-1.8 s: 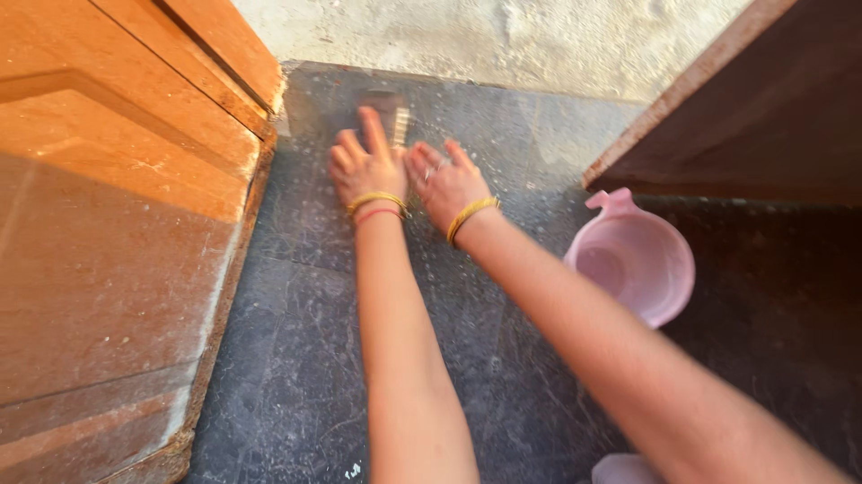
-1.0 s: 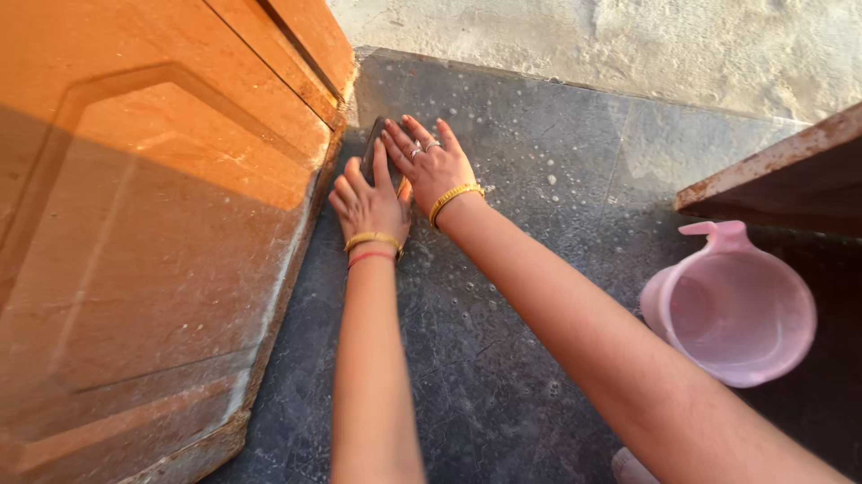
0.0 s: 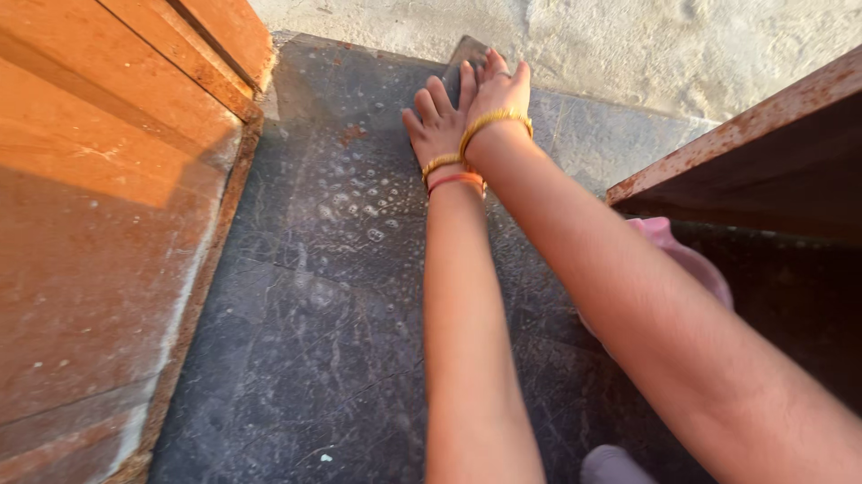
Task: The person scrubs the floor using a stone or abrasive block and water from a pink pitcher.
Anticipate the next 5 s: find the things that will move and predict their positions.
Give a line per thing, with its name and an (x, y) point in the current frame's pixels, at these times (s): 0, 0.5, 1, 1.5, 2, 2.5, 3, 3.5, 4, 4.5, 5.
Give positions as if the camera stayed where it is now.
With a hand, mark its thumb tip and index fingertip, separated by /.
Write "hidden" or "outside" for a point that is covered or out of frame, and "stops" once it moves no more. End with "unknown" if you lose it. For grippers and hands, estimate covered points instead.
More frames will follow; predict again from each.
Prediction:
dark scrubbing block: (462, 75) (502, 259) (563, 100) (535, 209) (466, 273) (449, 450) (381, 300) (355, 387) (333, 375) (281, 298) (271, 410)
left hand: (463, 115)/(463, 67) (485, 287)/(497, 244) (552, 146)/(560, 93) (548, 279)/(515, 199) (479, 312)/(474, 266) outside/(464, 452) (403, 344)/(406, 301) (371, 427)/(373, 385) (349, 417)/(342, 373) (296, 362)/(297, 324) (300, 460)/(291, 421)
right hand: (472, 139)/(468, 71) (517, 304)/(511, 247) (606, 153)/(559, 106) (561, 258)/(536, 179) (496, 309)/(483, 260) outside/(449, 433) (419, 330)/(401, 281) (385, 425)/(368, 374) (362, 410)/(339, 356) (318, 326)/(291, 281) (300, 449)/(269, 409)

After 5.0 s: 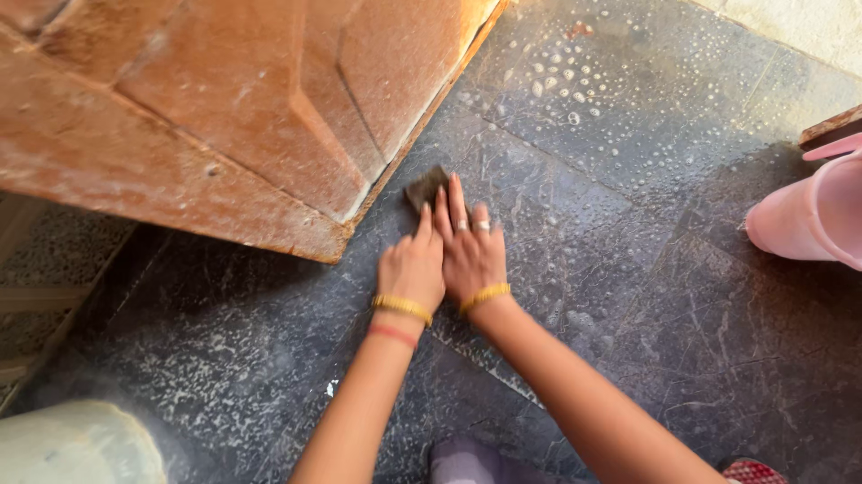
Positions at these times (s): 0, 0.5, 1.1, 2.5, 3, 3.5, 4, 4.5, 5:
dark scrubbing block: (431, 203) (527, 301) (573, 188) (667, 249) (686, 352) (688, 286) (767, 346) (781, 385) (860, 302)
left hand: (433, 256)/(436, 224) (526, 350)/(519, 319) (561, 222)/(576, 189) (668, 286)/(670, 247) (698, 400)/(683, 358) (694, 343)/(680, 313) (754, 406)/(764, 363) (785, 453)/(795, 404) (837, 331)/(849, 298)
right hand: (444, 241)/(437, 197) (527, 333)/(523, 290) (570, 230)/(585, 178) (665, 287)/(688, 239) (693, 387)/(704, 338) (692, 340)/(718, 290) (748, 392)/(792, 348) (776, 429)/(809, 388) (813, 341)/outside

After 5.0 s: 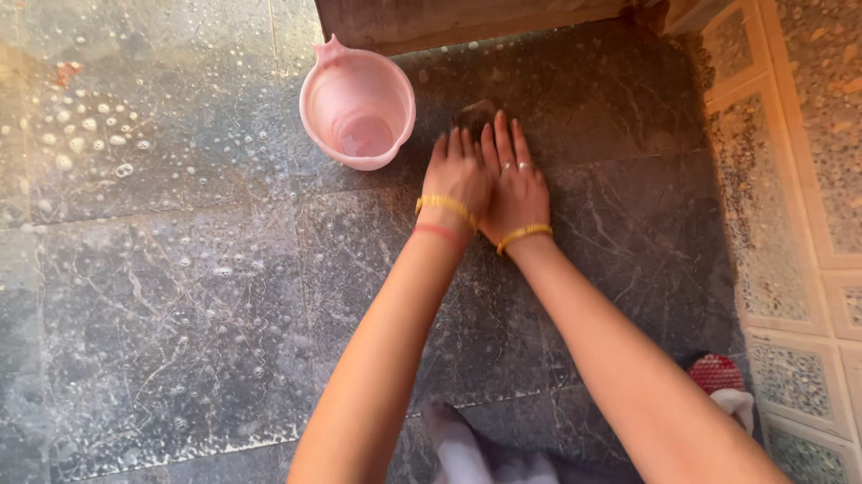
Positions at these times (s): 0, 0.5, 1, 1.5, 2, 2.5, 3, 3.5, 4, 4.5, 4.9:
dark scrubbing block: (480, 137) (523, 261) (538, 211) (612, 329) (600, 281) (617, 258) (714, 275) (727, 229) (725, 238) (684, 323) (572, 207)
left hand: (484, 171)/(477, 137) (524, 290)/(525, 253) (525, 265)/(538, 164) (599, 324)/(586, 265) (594, 307)/(588, 236) (614, 287)/(608, 225) (709, 312)/(709, 273) (724, 252)/(720, 220) (724, 272)/(723, 235) (694, 361)/(690, 314) (571, 244)/(562, 205)
right hand: (475, 191)/(492, 131) (529, 314)/(535, 257) (532, 256)/(534, 201) (616, 356)/(600, 308) (610, 318)/(604, 272) (615, 276)/(618, 225) (703, 311)/(736, 264) (714, 265)/(744, 221) (712, 268)/(737, 232) (677, 355)/(687, 313) (583, 257)/(591, 200)

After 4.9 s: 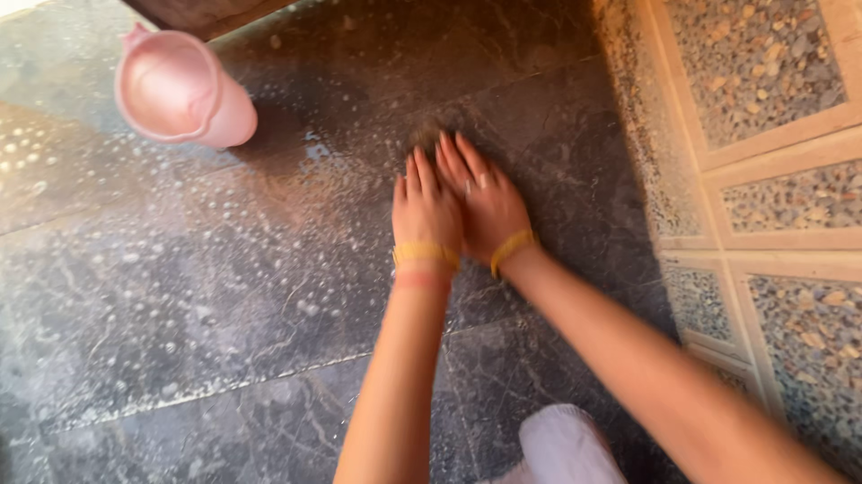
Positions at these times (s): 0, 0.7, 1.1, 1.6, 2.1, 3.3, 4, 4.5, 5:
dark scrubbing block: (434, 159) (380, 295) (336, 204) (306, 311) (300, 335) (302, 276) (454, 275) (535, 300) (613, 205)
left hand: (448, 196)/(434, 157) (404, 341)/(380, 299) (357, 244)/(332, 208) (336, 355)/(304, 317) (327, 381)/(300, 345) (337, 317)/(306, 288) (474, 318)/(447, 279) (547, 352)/(535, 307) (604, 259)/(603, 222)
right hand: (445, 209)/(441, 150) (410, 330)/(384, 288) (363, 245)/(331, 198) (335, 339)/(303, 309) (333, 367)/(295, 338) (329, 311)/(292, 282) (465, 317)/(443, 272) (545, 344)/(534, 297) (597, 254)/(619, 203)

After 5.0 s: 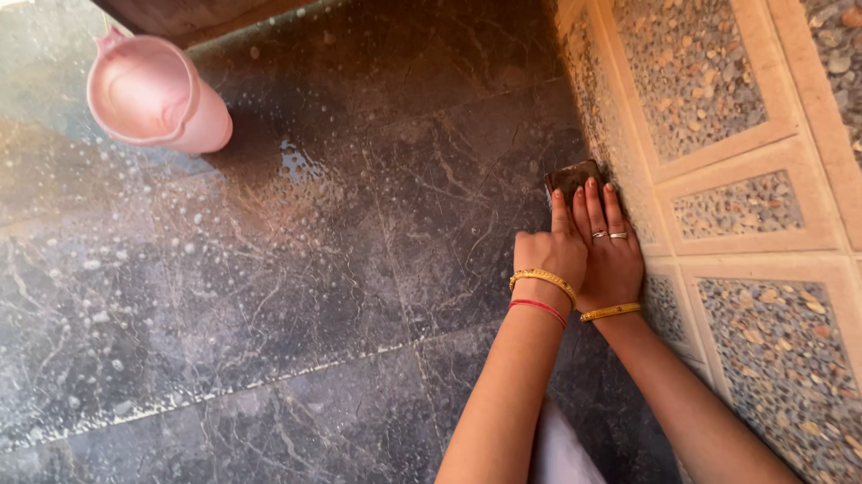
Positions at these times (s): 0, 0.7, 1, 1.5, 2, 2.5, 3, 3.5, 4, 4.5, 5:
dark scrubbing block: (576, 196) (390, 241) (407, 286) (310, 303) (360, 395) (252, 337) (245, 299) (191, 427) (241, 428) (219, 385) outside
left hand: (571, 249)/(568, 214) (424, 299)/(398, 269) (403, 305)/(384, 248) (304, 300)/(274, 258) (354, 392)/(327, 356) (269, 376)/(206, 299) (263, 343)/(206, 250) (234, 453)/(136, 383) (277, 446)/(197, 390) (243, 396)/(161, 365) outside/(118, 483)
right hand: (563, 242)/(581, 193) (410, 278)/(387, 239) (406, 326)/(393, 286) (312, 346)/(285, 304) (368, 434)/(343, 404) (276, 372)/(244, 347) (259, 338)/(235, 307) (211, 461)/(189, 425) (262, 449)/(221, 442) (227, 422)/(171, 410) outside

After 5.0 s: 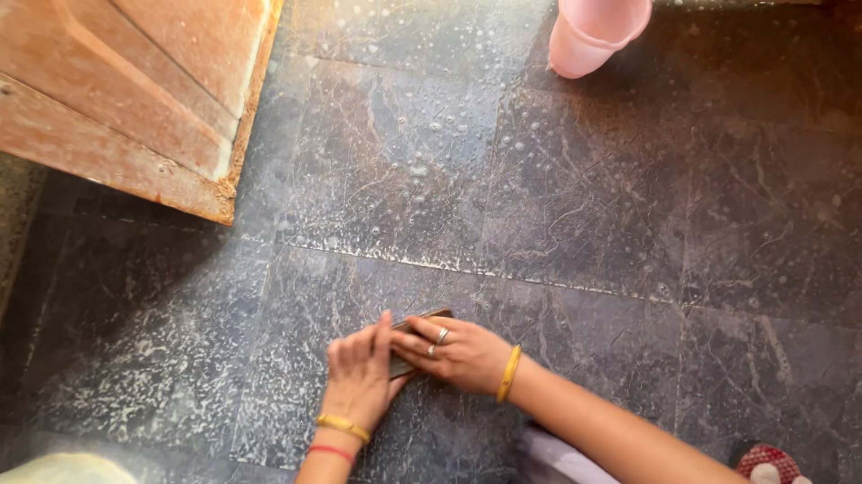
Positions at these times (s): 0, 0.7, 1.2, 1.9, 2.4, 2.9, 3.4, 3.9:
dark scrubbing block: (411, 346) (384, 273) (426, 227) (531, 284) (574, 321) (602, 217) (662, 368) (701, 232)
left hand: (410, 366)/(385, 303) (374, 304)/(346, 260) (416, 264)/(392, 215) (525, 313)/(515, 251) (561, 353)/(565, 282) (589, 248)/(604, 185) (643, 378)/(670, 309) (674, 257)/(714, 188)
right hand: (421, 359)/(394, 333) (391, 301)/(361, 284) (430, 263)/(402, 235) (536, 306)/(533, 263) (567, 349)/(581, 304) (591, 247)/(611, 204) (640, 390)/(664, 344) (680, 257)/(712, 217)

